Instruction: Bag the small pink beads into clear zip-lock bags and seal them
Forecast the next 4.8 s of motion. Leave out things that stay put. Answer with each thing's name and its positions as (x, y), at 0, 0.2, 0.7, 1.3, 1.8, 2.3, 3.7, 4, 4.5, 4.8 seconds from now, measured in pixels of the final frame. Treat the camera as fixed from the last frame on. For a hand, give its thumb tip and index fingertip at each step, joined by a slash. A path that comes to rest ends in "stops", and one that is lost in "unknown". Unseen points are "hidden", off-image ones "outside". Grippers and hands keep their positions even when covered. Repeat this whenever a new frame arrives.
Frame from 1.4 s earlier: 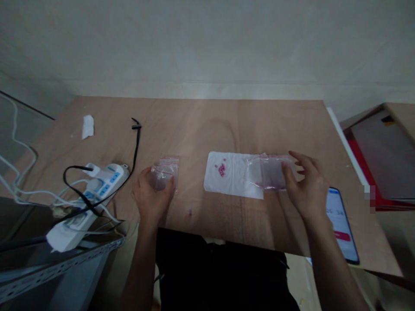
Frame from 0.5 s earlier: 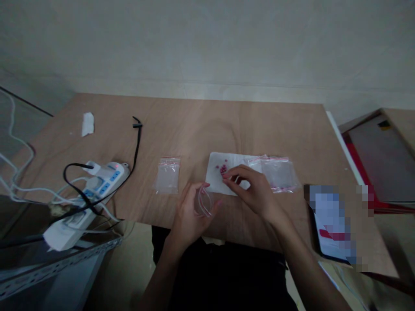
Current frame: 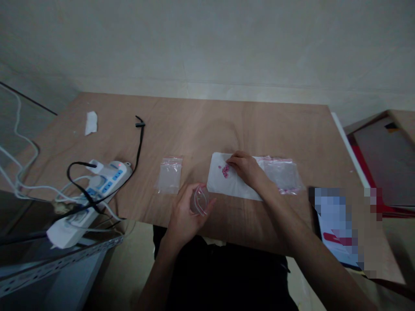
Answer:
clear zip-lock bag: (200, 200) (199, 200) (198, 200) (198, 199) (204, 205) (203, 201) (222, 201) (224, 202) (231, 202) (260, 193)
small pink beads: (226, 168) (226, 169) (224, 166) (221, 169) (204, 205) hidden hidden hidden hidden (261, 213)
left hand: (211, 199)/(205, 188) (210, 198)/(204, 187) (209, 198)/(204, 188) (210, 198)/(203, 185) (218, 208)/(211, 193) (217, 200)/(206, 190) (216, 197)/(215, 200) (221, 200)/(220, 201) (228, 198)/(236, 200) (200, 184)/(201, 188)
right hand: (229, 163)/(224, 165) (228, 165)/(224, 166) (226, 163)/(224, 167) (223, 172)/(219, 171) (210, 204)/(203, 203) (228, 172)/(227, 173) (232, 196)/(231, 196) (226, 199)/(226, 204) (242, 196)/(234, 202) (272, 176)/(267, 172)

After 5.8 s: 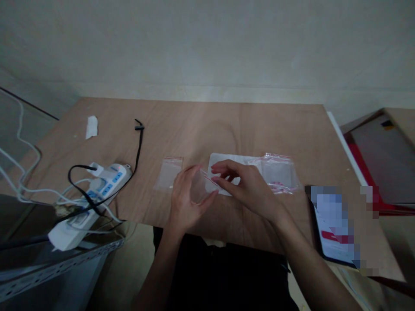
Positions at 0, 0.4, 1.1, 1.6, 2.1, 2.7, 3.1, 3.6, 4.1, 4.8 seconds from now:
clear zip-lock bag: (204, 186) (215, 190) (207, 194) (201, 193) (201, 192) (208, 195) (207, 195) (219, 194) (220, 191) (229, 200)
small pink beads: hidden hidden (225, 175) (223, 173) (227, 173) (207, 189) hidden hidden hidden hidden
left hand: (215, 189)/(202, 166) (229, 204)/(212, 165) (217, 195)/(210, 186) (212, 194)/(205, 184) (211, 194)/(205, 184) (219, 198)/(216, 182) (221, 199)/(212, 181) (208, 189)/(210, 192) (211, 187)/(211, 192) (226, 193)/(226, 199)
right hand: (214, 177)/(211, 171) (220, 184)/(217, 187) (227, 179)/(223, 176) (223, 175)/(220, 174) (232, 172)/(225, 174) (212, 190)/(204, 192) (215, 202)/(213, 201) (231, 189)/(229, 179) (229, 189)/(227, 189) (232, 194)/(231, 199)

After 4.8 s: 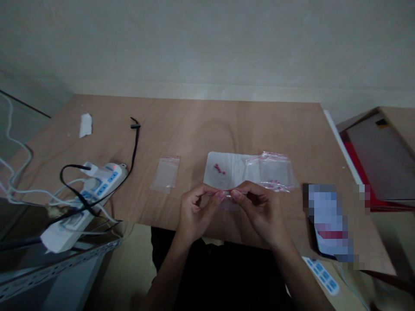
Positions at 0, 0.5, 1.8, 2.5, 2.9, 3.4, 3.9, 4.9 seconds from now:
clear zip-lock bag: (226, 200) (227, 198) (230, 202) (279, 170) (274, 171) stops
clear zip-lock bag: (167, 173) (167, 173) (167, 173) (168, 167) (171, 166) (177, 161) (208, 193) (200, 203)
left hand: (224, 193)/(223, 198) (219, 192)/(219, 194) (230, 200)/(228, 200) (181, 170)/(158, 162) (181, 168)/(164, 159) (190, 164)/(172, 151) (229, 210)/(216, 176) (212, 206)/(206, 190)
right hand: (229, 193)/(229, 198) (235, 191)/(235, 198) (230, 198)/(227, 201) (290, 156)/(292, 152) (283, 164)/(284, 157) (268, 171)/(264, 162) (216, 192)/(207, 193) (218, 170)/(216, 169)

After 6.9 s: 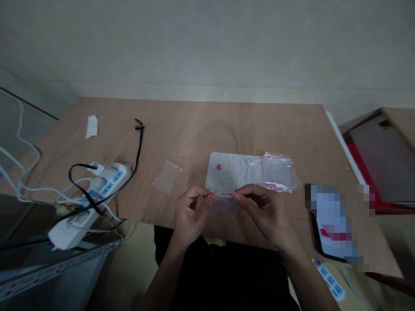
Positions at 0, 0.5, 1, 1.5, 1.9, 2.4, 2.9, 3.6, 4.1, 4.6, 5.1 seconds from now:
clear zip-lock bag: (224, 205) (224, 201) (230, 200) (238, 199) (279, 186) (274, 170) stops
clear zip-lock bag: (167, 176) (167, 176) (167, 176) (167, 176) (174, 175) (177, 173) (187, 188) (192, 189) (202, 191) (218, 192) (223, 192)
small pink beads: (223, 213) hidden hidden hidden (284, 217) (275, 184) hidden hidden hidden hidden hidden
small pink beads: (219, 167) (219, 167) (219, 167) (219, 167) (219, 167) (219, 167) (218, 166) (215, 167) (205, 184) hidden hidden
left hand: (216, 193)/(213, 199) (221, 196)/(219, 202) (227, 198)/(227, 200) (230, 200)/(235, 201) (191, 176)/(177, 164) (190, 174)/(175, 162) (200, 190)/(188, 174) (206, 193)/(195, 174) (219, 194)/(207, 172) (204, 183)/(203, 187) (214, 187)/(213, 189)
right hand: (232, 194)/(232, 200) (223, 199)/(223, 201) (233, 197)/(224, 200) (243, 195)/(237, 201) (280, 167)/(287, 160) (279, 161)/(278, 153) (218, 166)/(214, 167) (217, 168)/(212, 169) (207, 188)/(200, 188) (228, 186)/(224, 183) (232, 187)/(236, 167)

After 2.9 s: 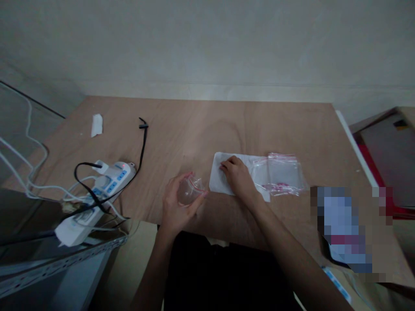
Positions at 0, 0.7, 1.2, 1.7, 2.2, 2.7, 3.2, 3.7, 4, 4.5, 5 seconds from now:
clear zip-lock bag: (191, 188) (196, 190) (206, 193) (223, 194) (229, 194) (232, 201) (238, 207) (241, 206) (273, 187) hidden hidden
stack of zip-lock bags: (283, 175) (283, 175) (283, 175) (283, 175) (283, 175) (283, 175) (283, 175) (283, 175) (283, 175) (281, 175) (301, 174)
small pink beads: (222, 166) (219, 167) (210, 185) hidden hidden hidden hidden (247, 219) (275, 205) hidden hidden
left hand: (203, 191)/(191, 175) (210, 194)/(199, 175) (223, 196)/(212, 173) (209, 185)/(207, 188) (219, 188)/(218, 191) (227, 191)/(226, 192) (234, 196)/(233, 197) (235, 196)/(235, 199) (232, 187)/(238, 189) (222, 186)/(226, 189) (220, 187)/(223, 190)
right hand: (222, 166)/(218, 167) (221, 169)/(216, 169) (211, 190)/(204, 189) (234, 188)/(229, 185) (238, 189)/(242, 168) (230, 193)/(231, 197) (236, 195)/(233, 200) (243, 194)/(242, 199) (267, 173)/(266, 175) (280, 168)/(285, 165) (302, 169)/(302, 161)

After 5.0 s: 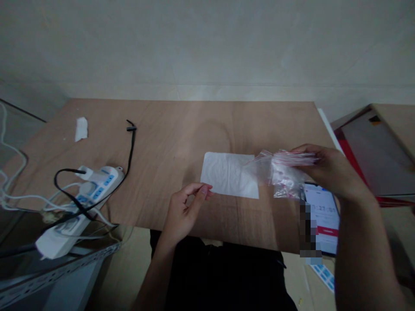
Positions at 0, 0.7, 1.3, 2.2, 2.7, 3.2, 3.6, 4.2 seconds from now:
clear zip-lock bag: hidden hidden hidden (166, 172) (170, 185) (194, 187) (205, 175) (214, 187)
stack of zip-lock bags: (283, 171) (287, 172) (156, 177) (160, 170) stops
left hand: (207, 187)/(212, 190) (260, 158)/(257, 158) (142, 162)/(146, 165) (178, 179)/(154, 170) (186, 182)/(167, 168) (203, 190)/(190, 168) (207, 182)/(207, 181) (209, 187)/(209, 187)

